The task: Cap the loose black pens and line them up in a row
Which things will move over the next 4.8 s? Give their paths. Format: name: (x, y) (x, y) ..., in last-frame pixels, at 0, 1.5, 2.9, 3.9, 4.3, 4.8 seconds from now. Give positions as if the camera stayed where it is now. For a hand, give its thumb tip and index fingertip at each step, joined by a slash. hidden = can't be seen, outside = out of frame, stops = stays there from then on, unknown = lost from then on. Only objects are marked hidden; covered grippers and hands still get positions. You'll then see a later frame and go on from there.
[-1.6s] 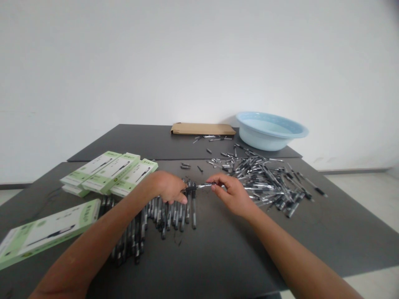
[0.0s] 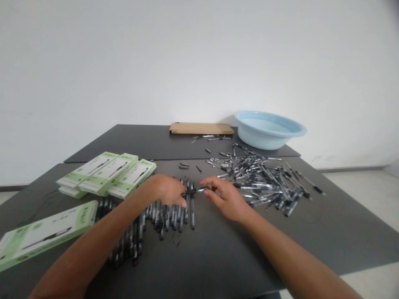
black gel pen: (192, 192) (195, 194) (202, 197) (195, 194) (186, 190) hidden
left hand: (183, 205)/(179, 204) (179, 207)/(182, 197) (189, 209)/(190, 199) (186, 208)/(190, 180) (185, 212)/(192, 180) (180, 209)/(187, 182)
right hand: (206, 192)/(201, 187) (203, 197)/(203, 197) (202, 203)/(200, 191) (208, 192)/(202, 190) (194, 189)/(188, 189) (203, 172)/(196, 165)

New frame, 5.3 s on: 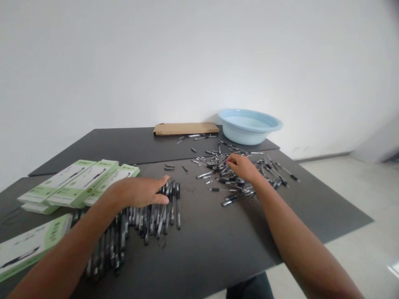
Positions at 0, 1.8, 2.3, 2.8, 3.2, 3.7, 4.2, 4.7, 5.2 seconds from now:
clear pen barrel with black grip: hidden (192, 189) (186, 194) (183, 190) (180, 194) (182, 200) stops
left hand: (166, 200)/(168, 177) (186, 209)/(186, 199) (180, 211)/(174, 210) (176, 203)/(181, 182) (174, 204)/(180, 182) (174, 210)/(181, 188) (173, 211)/(180, 191) (173, 212)/(179, 195) (172, 212)/(179, 197)
right hand: (229, 163)/(227, 164) (193, 184)/(196, 182) (194, 197)/(195, 190) (204, 176)/(203, 179) (226, 172)/(227, 174) (220, 177)/(219, 175) (223, 176)/(222, 176) (219, 172)/(219, 173) (222, 160)/(219, 154)

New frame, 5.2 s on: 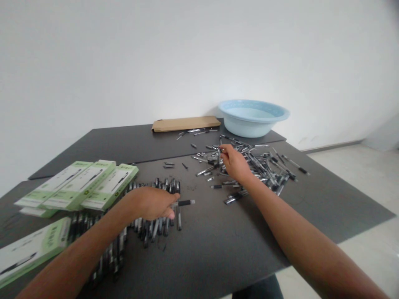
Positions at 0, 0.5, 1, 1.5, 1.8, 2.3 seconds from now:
clear pen barrel with black grip: (183, 203) (179, 192) (176, 188) stops
thin pen ink refill: (220, 156) (212, 163) (200, 173) stops
left hand: (170, 214)/(178, 197) (168, 206)/(172, 189) (166, 202)/(170, 186) (168, 205)/(172, 190) (167, 205)/(171, 193) (167, 205)/(172, 195)
right hand: (223, 156)/(220, 149) (222, 155)/(225, 153) (211, 165)/(215, 162) stops

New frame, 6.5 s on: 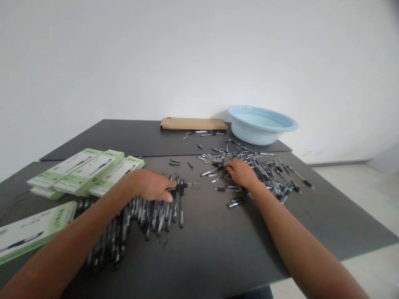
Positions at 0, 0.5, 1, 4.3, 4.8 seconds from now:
right hand: (228, 168)/(226, 168) (217, 165)/(216, 163) (207, 163)/(205, 162) (200, 191)/(197, 190) (199, 193)/(198, 191)

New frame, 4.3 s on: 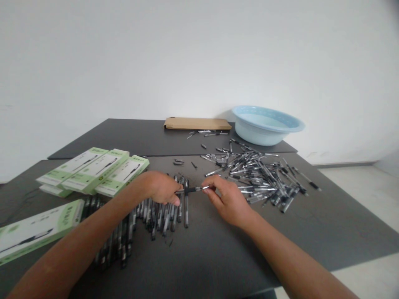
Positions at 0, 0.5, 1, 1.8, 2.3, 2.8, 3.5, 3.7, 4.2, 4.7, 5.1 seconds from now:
right hand: (206, 191)/(203, 190) (206, 193)/(204, 192) (206, 193)/(204, 191) (204, 194)/(203, 193) (201, 199)/(200, 191) (205, 200)/(203, 192) stops

